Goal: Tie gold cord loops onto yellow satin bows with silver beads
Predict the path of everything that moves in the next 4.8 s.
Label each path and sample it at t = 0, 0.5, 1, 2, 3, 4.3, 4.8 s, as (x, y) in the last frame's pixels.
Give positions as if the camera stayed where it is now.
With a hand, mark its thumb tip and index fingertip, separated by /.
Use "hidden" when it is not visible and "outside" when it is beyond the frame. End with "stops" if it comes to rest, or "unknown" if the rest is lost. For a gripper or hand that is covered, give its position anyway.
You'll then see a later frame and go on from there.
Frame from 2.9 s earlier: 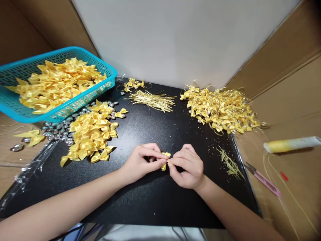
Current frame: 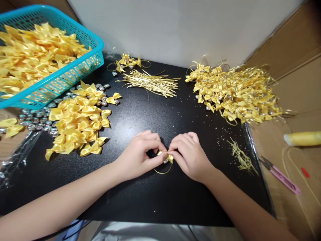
right hand: (172, 149)/(172, 155) (169, 150)/(168, 154) (169, 153)/(169, 156) (170, 154)/(171, 160) (174, 152)/(175, 161) (173, 150)/(173, 158) (170, 150)/(172, 158)

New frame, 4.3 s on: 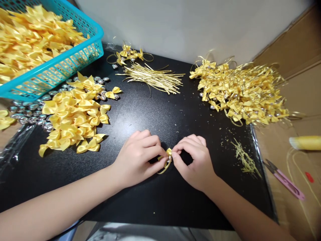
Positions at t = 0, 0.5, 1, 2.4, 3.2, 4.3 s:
right hand: (175, 150)/(175, 158) (172, 150)/(174, 158) (169, 148)/(174, 158) (171, 151)/(170, 158) (170, 150)/(168, 158) (173, 152)/(165, 156)

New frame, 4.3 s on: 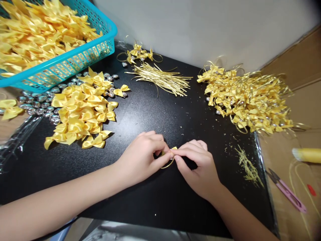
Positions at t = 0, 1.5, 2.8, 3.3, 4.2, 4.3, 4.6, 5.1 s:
left hand: (172, 153)/(166, 161) (172, 152)/(175, 161) (170, 154)/(170, 162) (169, 154)/(169, 163) (170, 154)/(166, 161) (169, 154)/(166, 160) (169, 154)/(167, 160) (168, 156)/(167, 156)
right hand: (177, 154)/(169, 158) (175, 151)/(177, 158) stops

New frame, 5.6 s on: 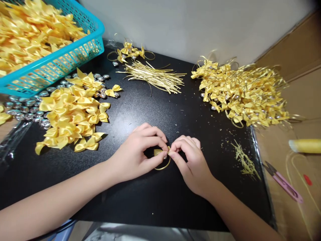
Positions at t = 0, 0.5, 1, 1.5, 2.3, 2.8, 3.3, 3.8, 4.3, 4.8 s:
yellow satin bow with silver bead and gold cord loop: (164, 154) (162, 155) (166, 156) (165, 161) (165, 160) (163, 163) stops
left hand: (166, 151)/(166, 154) (165, 153)/(167, 153) (164, 153)/(164, 153) (167, 155)/(168, 158) (162, 152)/(168, 156) (170, 155)/(169, 156) (168, 155)/(167, 157) (160, 158)/(162, 155) (166, 159)/(168, 155) (165, 160)/(168, 156)
right hand: (171, 150)/(171, 156) (172, 150)/(172, 156) (172, 150)/(172, 155) (172, 150)/(172, 156) (173, 150)/(173, 156) (171, 150)/(171, 156) (168, 152)/(164, 155) (168, 155)/(165, 159) stops

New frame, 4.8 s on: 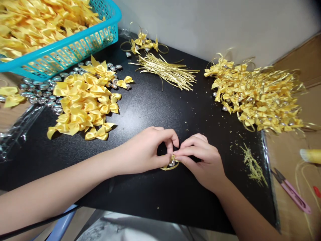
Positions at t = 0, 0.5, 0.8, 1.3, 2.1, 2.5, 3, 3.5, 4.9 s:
left hand: (173, 157)/(178, 152) (172, 158)/(175, 154) (172, 159)/(178, 153) (171, 159)/(178, 154) (169, 163)/(174, 158) (170, 162)/(176, 160) (176, 161)/(174, 167) (176, 161)/(182, 159) (181, 158)/(177, 150)
right hand: (177, 152)/(173, 157) (178, 153)/(174, 158) (178, 153)/(174, 158) (177, 153)/(174, 157) (178, 157)/(176, 162) (179, 156)/(177, 161) (179, 154)/(176, 161) (182, 152)/(179, 158) (188, 148)/(188, 153)

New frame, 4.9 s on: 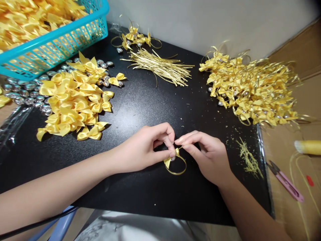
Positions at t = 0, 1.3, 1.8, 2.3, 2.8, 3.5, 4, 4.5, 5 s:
yellow satin bow with silver bead and gold cord loop: (172, 156) (171, 153) (171, 155) (171, 156) (172, 156) (175, 153) (174, 154) (166, 148) (173, 143)
left hand: (176, 154)/(173, 147) (170, 157)/(172, 149) (170, 157)/(172, 148) (169, 157)/(169, 148) (170, 156)/(171, 150) (165, 147)/(171, 146) (178, 157)/(179, 153) (182, 149)/(176, 156) (178, 149)/(184, 143)
right hand: (183, 144)/(183, 150) (183, 143)/(186, 147) (183, 141)/(186, 145) (185, 139)/(188, 143) (186, 139)/(188, 142) (183, 144)/(184, 145) (180, 148)/(181, 150) (180, 146)/(178, 152) (184, 145)/(182, 151)

